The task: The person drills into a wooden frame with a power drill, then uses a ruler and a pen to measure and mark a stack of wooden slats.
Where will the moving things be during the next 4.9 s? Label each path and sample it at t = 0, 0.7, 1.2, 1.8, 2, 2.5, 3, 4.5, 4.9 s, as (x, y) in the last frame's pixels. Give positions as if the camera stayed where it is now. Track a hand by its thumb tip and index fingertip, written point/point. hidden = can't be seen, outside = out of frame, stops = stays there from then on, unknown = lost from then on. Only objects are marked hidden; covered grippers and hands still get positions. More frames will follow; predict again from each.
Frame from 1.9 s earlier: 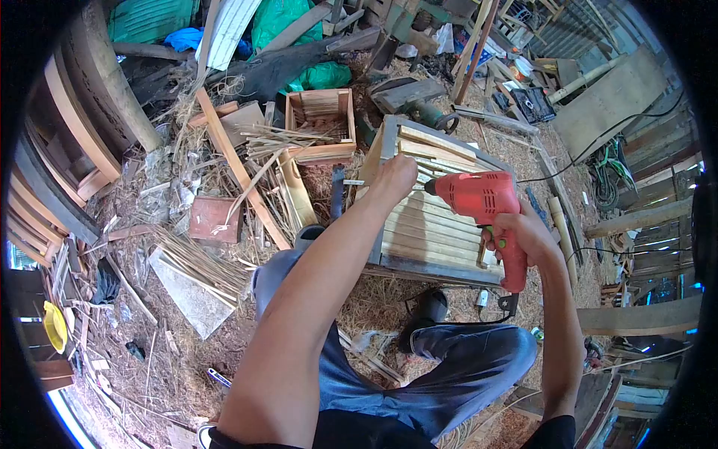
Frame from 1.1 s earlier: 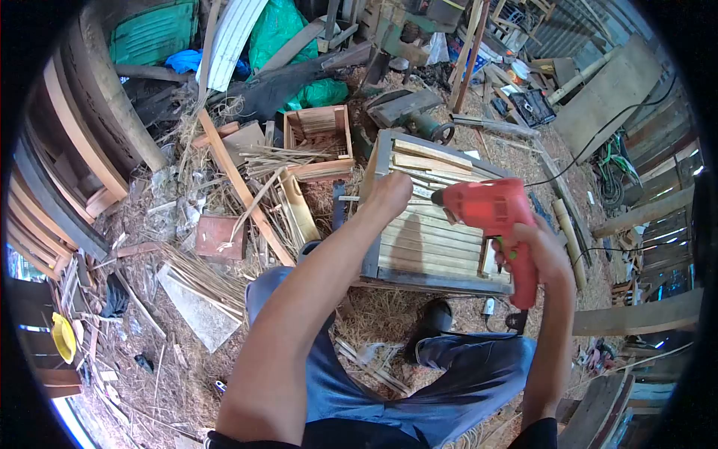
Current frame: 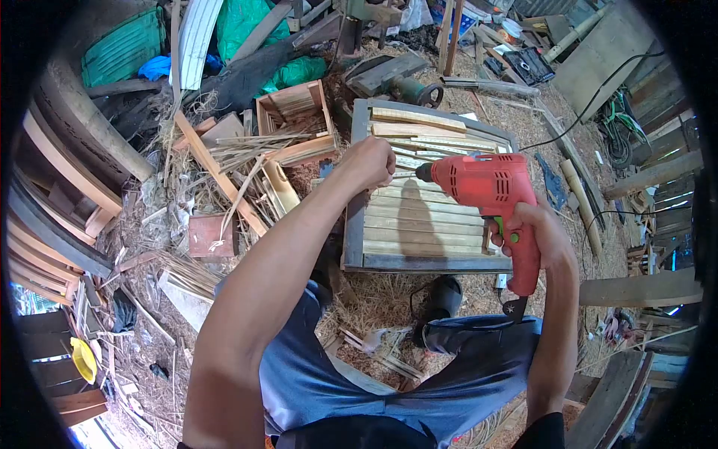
red power drill: (485, 185) (485, 185) (471, 161) (465, 158) (460, 155) (484, 170) (506, 190) (562, 165) (560, 164)
thin bamboo stick: (395, 177) (396, 176) (358, 180) (357, 179) (357, 179) (363, 178) (393, 185) (436, 164) (442, 161)
left hand: (386, 177)/(387, 168) (387, 178)/(386, 169) (384, 177)/(386, 166) (384, 175)/(386, 168) (383, 172)/(388, 169) (383, 171)/(388, 172) (388, 185)/(391, 173) (458, 161)/(451, 140) (462, 157)/(454, 133)
right hand: (512, 217)/(495, 203) (510, 221)/(495, 200) (495, 189)/(491, 184) (489, 178)/(489, 176) (482, 173)/(483, 175) (505, 201)/(498, 190) (533, 232)/(514, 210) (576, 218)/(556, 177) (575, 217)/(552, 175)

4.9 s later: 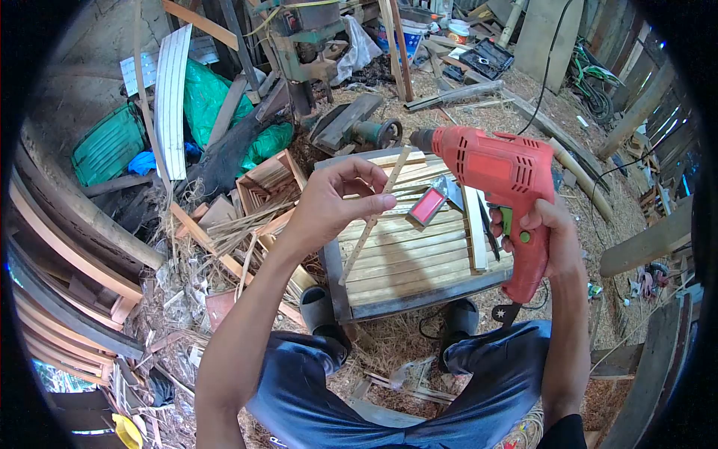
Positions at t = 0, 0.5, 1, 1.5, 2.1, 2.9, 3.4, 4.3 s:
red power drill: (500, 169) (499, 170) (473, 204) (449, 232) stops
thin bamboo stick: (375, 214) (383, 218) (360, 225) (329, 243) stops
left hand: (392, 204)/(380, 183) (395, 203)/(393, 184) (357, 228)/(357, 219) (359, 241)/(359, 231) (359, 241)/(360, 232) (356, 238)/(359, 234) (357, 236)/(359, 232) (356, 231)/(360, 234)
right hand: (530, 220)/(499, 183) (528, 222)/(499, 186) (505, 248)/(483, 215) (479, 269)/(464, 251) (478, 262)/(465, 249) (477, 263)/(465, 250) (478, 261)/(463, 248) (477, 267)/(461, 246)

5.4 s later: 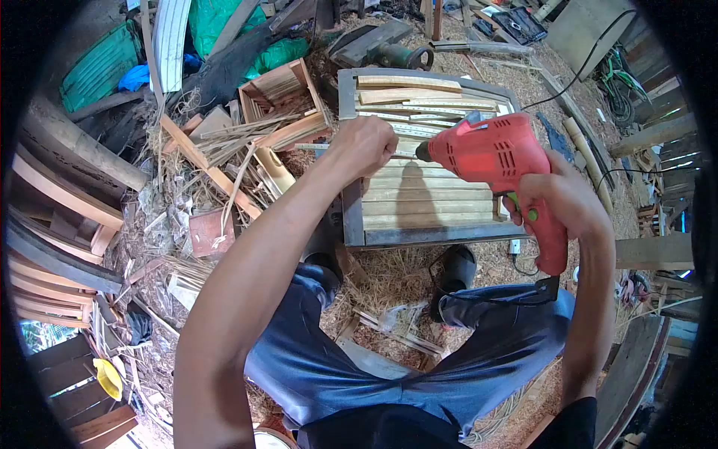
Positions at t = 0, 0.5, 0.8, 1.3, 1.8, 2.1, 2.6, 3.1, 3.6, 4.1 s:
red power drill: (494, 153) (489, 138) (487, 136) (486, 133) (602, 141) (594, 138) (584, 142) (575, 139) (579, 141) (587, 145)
thin bamboo stick: (348, 150) (347, 149) (348, 149) (350, 149) (392, 135) (418, 111) (400, 106) (391, 110) (414, 108) (411, 102)
left hand: (381, 151)/(385, 146) (382, 147)/(387, 147) (382, 147)/(386, 147) (378, 146)/(383, 146) (395, 136)/(397, 122) (448, 89)/(441, 80) (417, 66)/(413, 60) (413, 73)/(410, 70) (399, 142)/(406, 125) (398, 111)/(398, 104)
right hand: (524, 193)/(510, 178) (512, 163)/(510, 162) (511, 166)/(507, 161) (502, 161)/(500, 155) (585, 185)/(570, 148) (562, 169)/(558, 144) (558, 165)/(555, 149) (553, 160)/(550, 149) (558, 161)/(555, 151) (564, 165)/(561, 153)

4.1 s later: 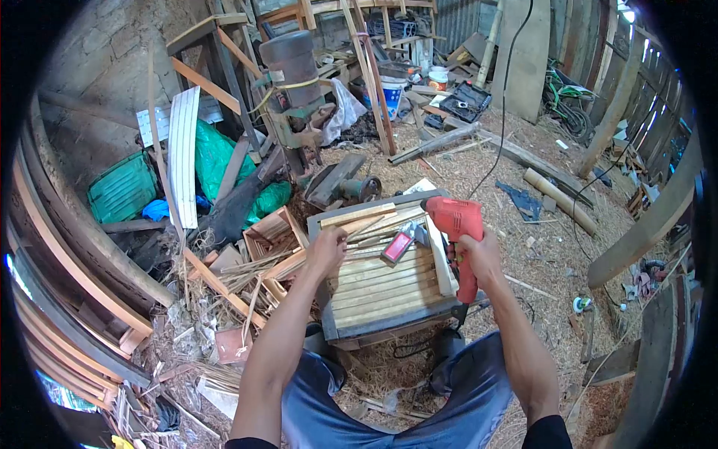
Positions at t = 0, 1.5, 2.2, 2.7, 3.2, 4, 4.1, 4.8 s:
red power drill: (458, 220) (419, 248) (544, 280) (490, 320) (485, 329) stops
black pen: (455, 263) (455, 263) (455, 263) (455, 263) (455, 263) (446, 250) (447, 247) (473, 227)
pale wooden slat: (441, 262) (441, 262) (441, 262) (441, 262) (441, 262) (438, 245) (436, 243) (384, 274)
left hand: (345, 243)/(345, 237) (414, 239)/(420, 250) (534, 281)/(533, 273) (482, 329)/(482, 320) (523, 280)/(527, 274) (446, 255)/(428, 254) (447, 255)/(428, 256) (377, 284)/(372, 267)
right hand: (459, 240)/(457, 231) (436, 274)/(433, 230) (532, 317)/(545, 288) (485, 345)/(500, 324) (524, 273)/(522, 263) (454, 266)/(455, 258) (453, 266)/(455, 257) (470, 246)/(483, 237)

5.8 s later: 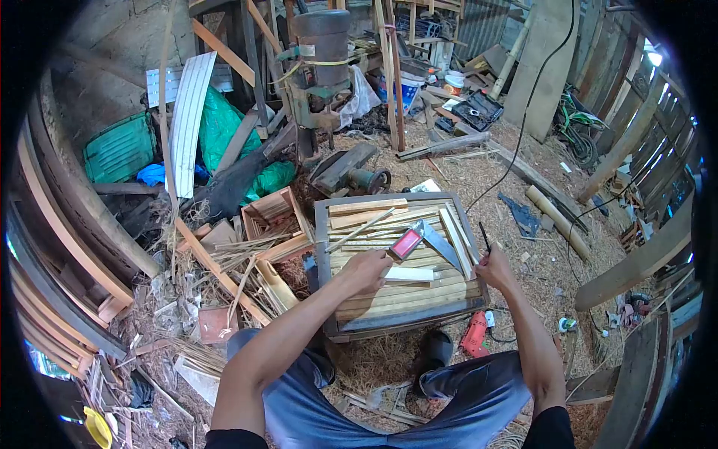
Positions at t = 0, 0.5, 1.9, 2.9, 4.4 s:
black pen: (486, 239) (502, 225) (485, 229) (453, 236) (450, 250)
pale wooden slat: (393, 273) (389, 268) (391, 271) (395, 274) (399, 288)
pale wooden slat: (463, 232) (468, 223) (453, 234) (396, 267) (400, 276)
left hand: (383, 280)/(388, 263) (383, 275)/(385, 258) (354, 215)/(353, 206) (366, 262)/(361, 252) (368, 291)/(380, 274)
right hand: (476, 263)/(486, 254) (485, 246)/(495, 240) (473, 257)/(481, 245) (442, 263)/(452, 254) (439, 276)/(446, 263)

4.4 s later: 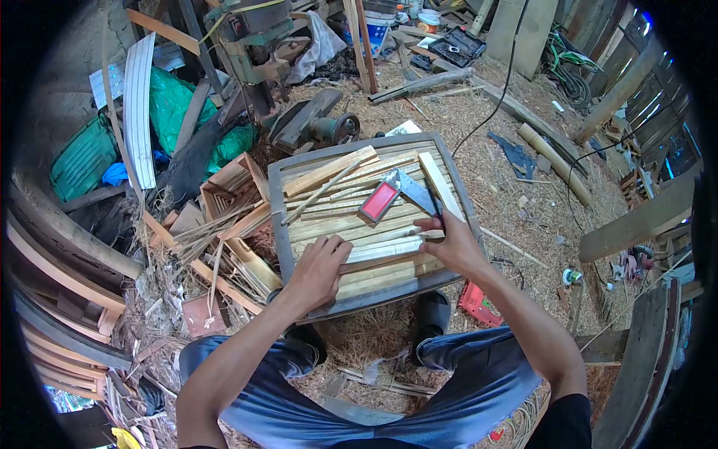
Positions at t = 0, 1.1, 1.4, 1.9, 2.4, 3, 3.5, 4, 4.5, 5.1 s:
black pen: (435, 205) (478, 187) (475, 184) (488, 161) (483, 169) (487, 153) (492, 163) (487, 149) (428, 190) (486, 198)
pale wooden slat: (379, 254) (411, 270) (406, 274) stops
pale wooden slat: (378, 240) (410, 261) (404, 266) stops
pale wooden slat: (442, 187) (442, 187) (453, 185) (419, 133) (278, 146) (347, 157) (358, 144) (365, 150) (342, 166) (420, 243)
left hand: (337, 267)/(348, 246) (380, 286)/(385, 265) (380, 290)/(383, 263) (369, 187)/(366, 166) (299, 135)/(315, 127) (344, 163)/(351, 134) (298, 124)/(299, 120) (289, 130)/(295, 129) (363, 173)/(359, 163) (393, 261)/(401, 246)
right hand: (424, 240)/(431, 223) (465, 220)/(481, 207) (469, 215)/(477, 204) (465, 188)/(477, 183) (428, 171)/(458, 178) (433, 176)/(461, 170) (443, 177)/(471, 176) (443, 170)/(465, 163) (396, 233)/(417, 214) (475, 218)/(486, 219)

